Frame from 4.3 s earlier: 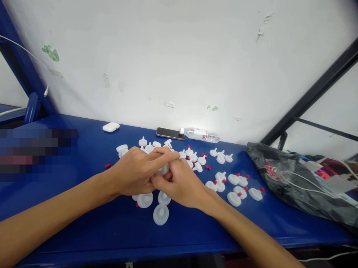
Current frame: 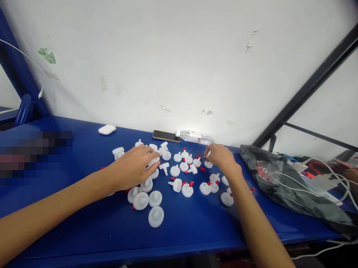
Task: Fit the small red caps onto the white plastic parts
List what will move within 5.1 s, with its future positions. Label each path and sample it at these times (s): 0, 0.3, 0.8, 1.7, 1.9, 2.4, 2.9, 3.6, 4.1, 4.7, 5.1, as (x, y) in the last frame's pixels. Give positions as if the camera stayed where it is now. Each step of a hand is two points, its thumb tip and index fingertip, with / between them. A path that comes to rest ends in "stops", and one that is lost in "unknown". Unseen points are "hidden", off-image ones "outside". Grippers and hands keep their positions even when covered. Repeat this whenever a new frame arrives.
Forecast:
white plastic nozzle lid: (153, 161) (154, 161) (154, 161) (156, 161) (156, 162) (156, 164) (160, 166) (157, 164) (156, 164) (155, 163) (155, 161)
left hand: (159, 162)/(160, 158) (159, 162)/(161, 159) (160, 162)/(161, 160) (163, 162)/(165, 157) (162, 164)/(165, 159) (162, 165)/(165, 158) (161, 169)/(163, 166) (162, 167)/(164, 162) (163, 167)/(164, 160) (163, 165)/(164, 159) (163, 162)/(166, 154)
right hand: (205, 155)/(208, 154) (211, 151)/(214, 149) (214, 149)/(215, 148) (167, 157)/(167, 157) (167, 156)/(166, 156) (177, 156)/(174, 157) (175, 161)/(171, 162) (179, 153)/(179, 157) (192, 165)/(189, 166) (189, 153)/(188, 155) (176, 150)/(171, 151)

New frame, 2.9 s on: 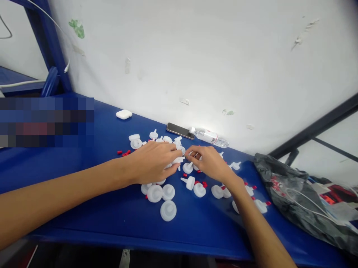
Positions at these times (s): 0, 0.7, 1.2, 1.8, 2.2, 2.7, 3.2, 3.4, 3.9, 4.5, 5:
left hand: (176, 163)/(178, 160) (179, 161)/(180, 156) (180, 161)/(180, 154) (180, 159)/(180, 153) (181, 157)/(184, 148) (180, 157)/(184, 149) (180, 156)/(181, 149) (180, 156)/(182, 149) (179, 158)/(181, 152) (178, 159)/(180, 153) (178, 159)/(179, 154)
right hand: (189, 157)/(185, 158) (196, 150)/(195, 153) (206, 165)/(202, 165) (206, 151)/(204, 154) (196, 146)/(190, 146) (192, 148)/(185, 150) (191, 149)/(185, 150) (190, 149)/(184, 151) (188, 151)/(184, 152) stops

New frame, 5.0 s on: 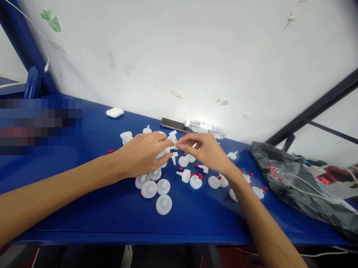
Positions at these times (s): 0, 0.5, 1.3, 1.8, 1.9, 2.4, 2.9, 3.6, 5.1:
white plastic nozzle lid: (164, 152) (165, 153) (166, 153) (166, 154) (166, 154) (166, 155) (166, 152) (170, 145) (170, 150)
left hand: (171, 153)/(172, 148) (170, 155)/(171, 149) (169, 156)/(170, 150) (170, 156)/(169, 152) (169, 155)/(168, 152) (168, 155)/(168, 151) (169, 154)/(170, 150) (173, 147)/(182, 130) (171, 150)/(180, 142)
right hand: (179, 145)/(175, 148) (179, 146)/(175, 149) (178, 148)/(174, 150) (177, 149)/(173, 150) (176, 149)/(173, 150) (175, 150)/(173, 150) (175, 148)/(174, 148) (178, 143)/(175, 135) (171, 150)/(165, 145)

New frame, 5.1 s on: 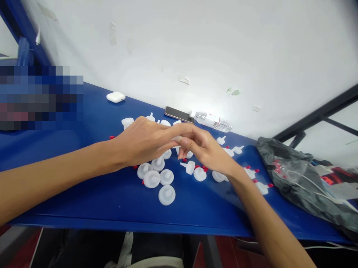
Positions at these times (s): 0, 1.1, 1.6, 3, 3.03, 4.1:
white plastic nozzle lid: (176, 139) hidden hidden hidden hidden (183, 132)
left hand: (177, 140)/(187, 132) (181, 141)/(184, 140) (181, 143)/(182, 145) (177, 143)/(179, 145) (178, 142)/(179, 144) (178, 131)/(164, 140)
right hand: (178, 138)/(170, 133) (177, 145)/(176, 135) (177, 150)/(170, 135) (174, 147)/(172, 135) (174, 146)/(172, 134) (178, 138)/(176, 124)

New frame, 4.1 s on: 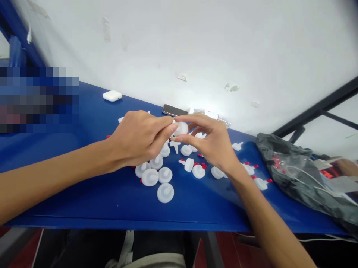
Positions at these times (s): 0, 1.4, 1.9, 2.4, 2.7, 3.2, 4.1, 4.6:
white plastic nozzle lid: (180, 130) (180, 129) (176, 140) (175, 134) (177, 133) (177, 132) (175, 137) (174, 136)
left hand: (174, 128)/(161, 138) (174, 126)/(157, 138) (175, 134)/(154, 148) (174, 123)/(161, 136) (173, 123)/(160, 134) (175, 124)/(159, 136) (172, 128)/(156, 141) (170, 129)/(155, 141)
right hand: (174, 136)/(173, 122) (174, 137)/(174, 123) (165, 148)/(165, 144) (170, 139)/(168, 129) (172, 136)/(168, 126) (171, 137)/(169, 127) (168, 142)/(167, 132) (166, 142)/(165, 132)

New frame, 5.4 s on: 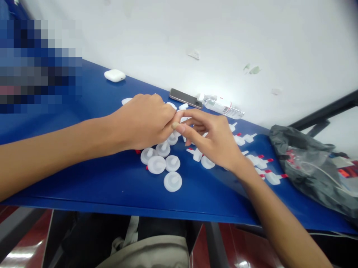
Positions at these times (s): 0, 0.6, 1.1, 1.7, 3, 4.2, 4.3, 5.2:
white plastic nozzle lid: hidden hidden (173, 144) (186, 156) (186, 156) (185, 125) (185, 125) (191, 118)
small red cap: hidden hidden hidden hidden hidden (189, 156) (189, 157) (201, 109)
left hand: (178, 118)/(159, 130) (175, 119)/(160, 128) (170, 122)/(160, 129) (175, 121)/(162, 130) (189, 152)/(193, 144) (178, 127)/(180, 128) (179, 123)/(183, 124) (173, 112)/(192, 121)
right hand: (174, 127)/(172, 121) (174, 127)/(172, 123) (173, 128)/(171, 130) (175, 127)/(171, 128) (209, 129)/(207, 133) (192, 150)/(191, 148) (188, 158)/(188, 152) (204, 105)/(197, 109)

